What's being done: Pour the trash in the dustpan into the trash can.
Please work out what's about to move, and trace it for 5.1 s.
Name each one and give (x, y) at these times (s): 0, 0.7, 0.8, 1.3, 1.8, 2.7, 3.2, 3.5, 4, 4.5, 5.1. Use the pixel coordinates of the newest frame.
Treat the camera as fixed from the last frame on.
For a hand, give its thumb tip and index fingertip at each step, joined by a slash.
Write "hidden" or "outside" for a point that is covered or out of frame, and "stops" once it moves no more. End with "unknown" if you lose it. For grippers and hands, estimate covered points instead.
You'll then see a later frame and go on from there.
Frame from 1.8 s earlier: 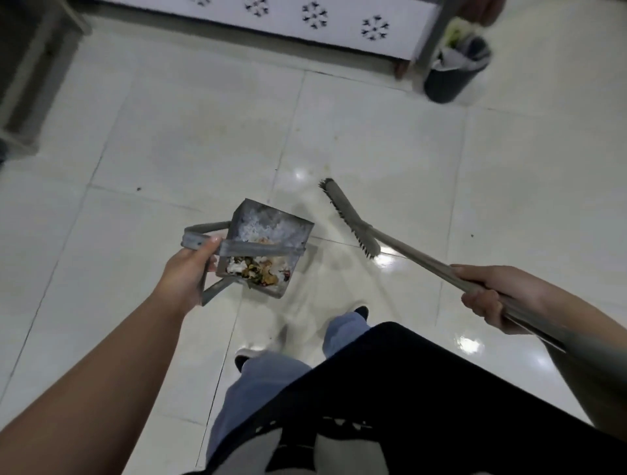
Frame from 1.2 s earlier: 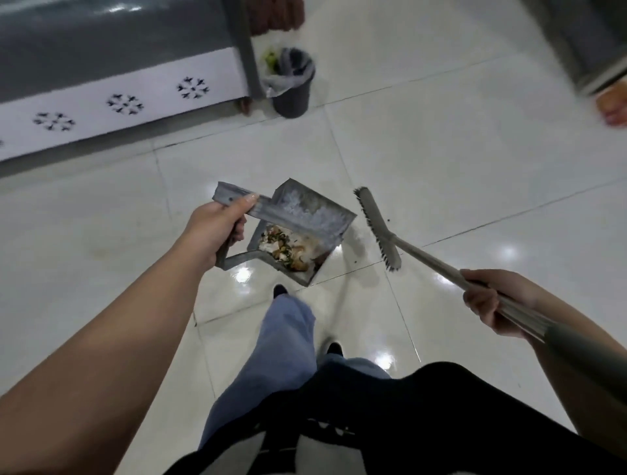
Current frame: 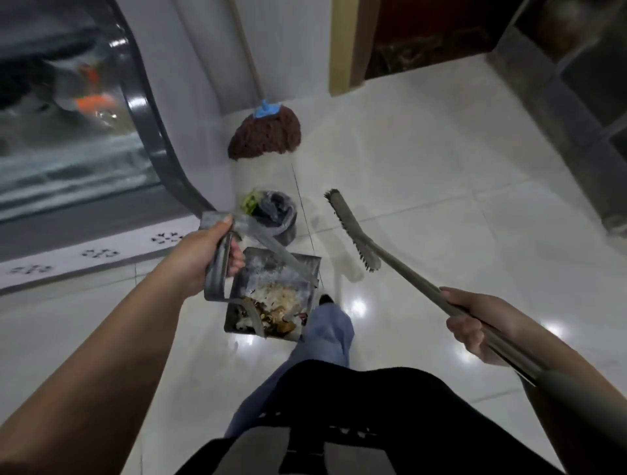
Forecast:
gray metal dustpan: (273, 292) (309, 137) (313, 122) (304, 99) (274, 73) (272, 87) (266, 99) (264, 96) (262, 97) (266, 87) (264, 87)
gray broom with yellow tip: (421, 285) (414, 104) (410, 87) (358, 42) (322, 38) (320, 47) (324, 48) (322, 39) (325, 39) (327, 36) (324, 33)
left hand: (230, 213)/(236, 245) (249, 108)/(268, 111) (256, 107)/(280, 107) (241, 97)/(252, 87) (228, 67)/(249, 78) (214, 55)/(216, 49) (220, 61)/(220, 52) (224, 60)/(223, 50) (225, 59)/(225, 49) (234, 51)/(235, 41) (232, 52)/(231, 42)
right hand: (438, 294)/(443, 300) (428, 107)/(430, 102) (423, 90)/(426, 81) (367, 40)/(370, 30) (335, 26)/(329, 33) (328, 39)/(323, 48) (335, 39)/(328, 48) (336, 32)/(330, 32) (337, 32)/(330, 34) (341, 31)/(338, 29) (340, 28)/(335, 22)

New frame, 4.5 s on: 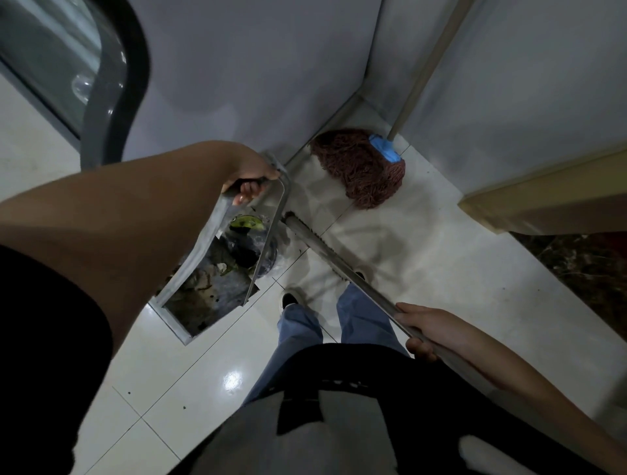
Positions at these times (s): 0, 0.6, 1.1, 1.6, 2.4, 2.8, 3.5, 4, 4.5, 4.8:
gray metal dustpan: (208, 291) (198, 295) (212, 297) (220, 294) (215, 294) (230, 296) (230, 359) (292, 467) (311, 417) (301, 393)
gray broom with yellow tip: (374, 296) (374, 293) (376, 299) (382, 303) (390, 308) (393, 308) (408, 284) (426, 360) (365, 316) (362, 324)
left hand: (279, 177)/(266, 188) (268, 181)/(252, 192) (284, 177)/(269, 186) (294, 180)/(278, 190) (302, 185)/(287, 195) (311, 195)/(299, 206) (229, 249)/(215, 290) (239, 434)/outside (276, 415)/(293, 443) (282, 394)/(300, 418)
right hand: (393, 314)/(387, 314) (397, 311)/(389, 309) (396, 316)/(381, 309) (401, 322)/(396, 322) (412, 329)/(403, 325) (412, 326)/(404, 317) (438, 295)/(421, 286) (437, 354)/(443, 370) (369, 313)/(374, 324) (369, 330)/(363, 334)

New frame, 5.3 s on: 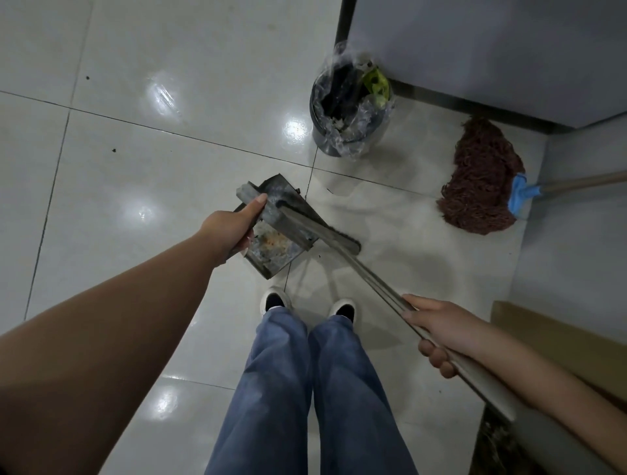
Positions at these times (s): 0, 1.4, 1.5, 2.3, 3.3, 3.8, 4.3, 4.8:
gray metal dustpan: (274, 230) (248, 244) (249, 243) (231, 260) outside outside outside outside
gray broom with yellow tip: (384, 291) (346, 300) (349, 302) (490, 318) outside outside outside outside
left hand: (269, 194)/(254, 233) (243, 210)/(220, 250) (238, 211)/(210, 251) (217, 172)/(182, 237) outside outside outside outside
right hand: (406, 311)/(398, 289) (355, 314)/(353, 287) (360, 315)/(355, 288) (523, 332)/(492, 297) outside outside outside outside

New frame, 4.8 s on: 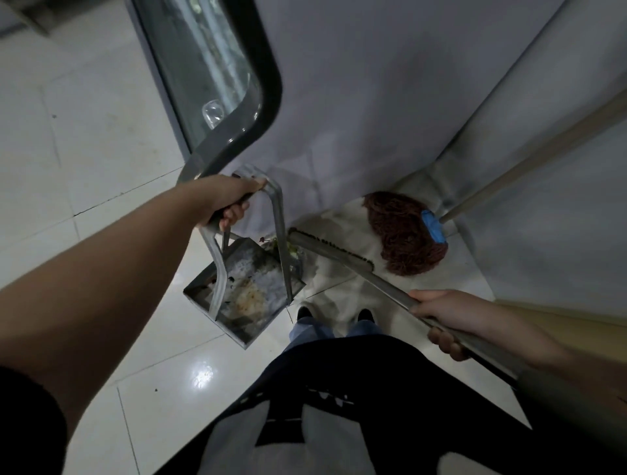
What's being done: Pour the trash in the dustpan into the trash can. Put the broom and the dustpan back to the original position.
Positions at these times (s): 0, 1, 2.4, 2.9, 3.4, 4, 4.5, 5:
gray metal dustpan: (245, 291) (304, 317) (365, 261) (361, 256) (356, 256) (348, 253) stops
gray broom with yellow tip: (404, 299) (492, 318) (414, 375) (411, 382) (416, 387) (414, 387) (416, 386) (415, 380)
left hand: (268, 177)/(245, 202) (305, 265)/(276, 296) (359, 267)/(352, 254) (361, 257)/(345, 221) (357, 226)/(346, 226) (342, 235)/(326, 229) (341, 228)/(332, 215) (338, 225)/(331, 216)
right hand: (413, 307)/(404, 286) (507, 397)/(518, 413) (459, 366)/(440, 365) (444, 365)/(425, 363) (445, 369)/(424, 365) (436, 370)/(418, 364) stops

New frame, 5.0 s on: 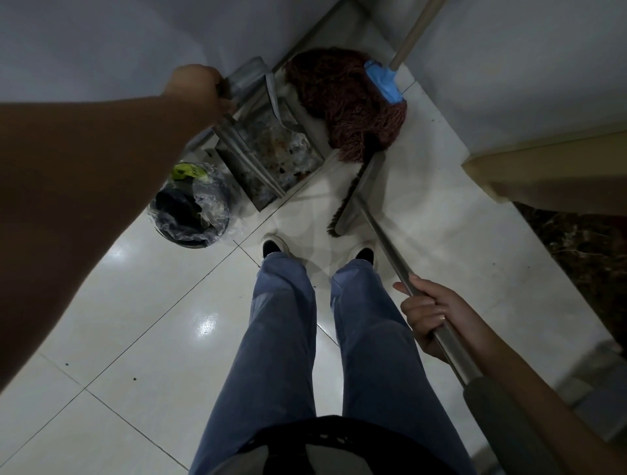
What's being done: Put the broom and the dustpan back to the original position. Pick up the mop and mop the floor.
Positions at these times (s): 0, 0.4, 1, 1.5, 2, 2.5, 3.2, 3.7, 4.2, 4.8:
gray broom with yellow tip: (402, 270) (397, 260) (223, 82) (234, 76) (224, 70) (206, 53) outside stops
left hand: (232, 100)/(216, 89) (258, 80)/(259, 101) (44, 7)/(139, 15) outside outside outside unknown
right hand: (447, 285)/(408, 275) (388, 216)/(368, 242) (249, 45)/(226, 103) (232, 42)/(236, 98) (227, 63)/(236, 85) outside unknown

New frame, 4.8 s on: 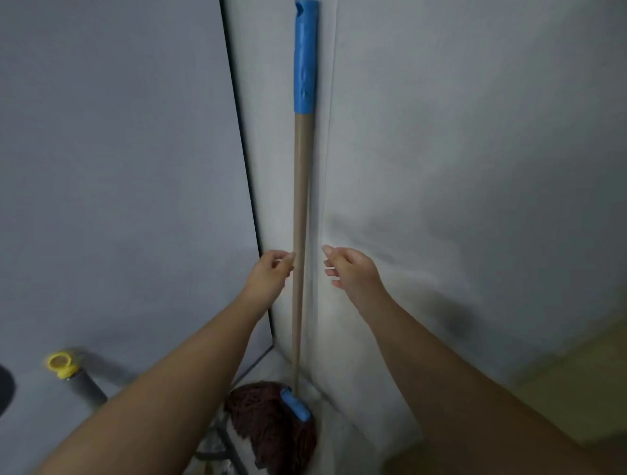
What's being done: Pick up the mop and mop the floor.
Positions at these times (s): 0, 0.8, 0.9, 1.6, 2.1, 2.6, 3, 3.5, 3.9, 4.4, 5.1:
maroon string mop with blue grip: (301, 215) (283, 223) (287, 216) (417, 161) (411, 252) hidden hidden hidden hidden hidden hidden
left hand: (291, 251)/(293, 258) (287, 234)/(297, 236) (290, 231)/(300, 234) outside unknown
right hand: (322, 245)/(322, 260) (278, 222)/(281, 226) (279, 218)/(282, 225) unknown

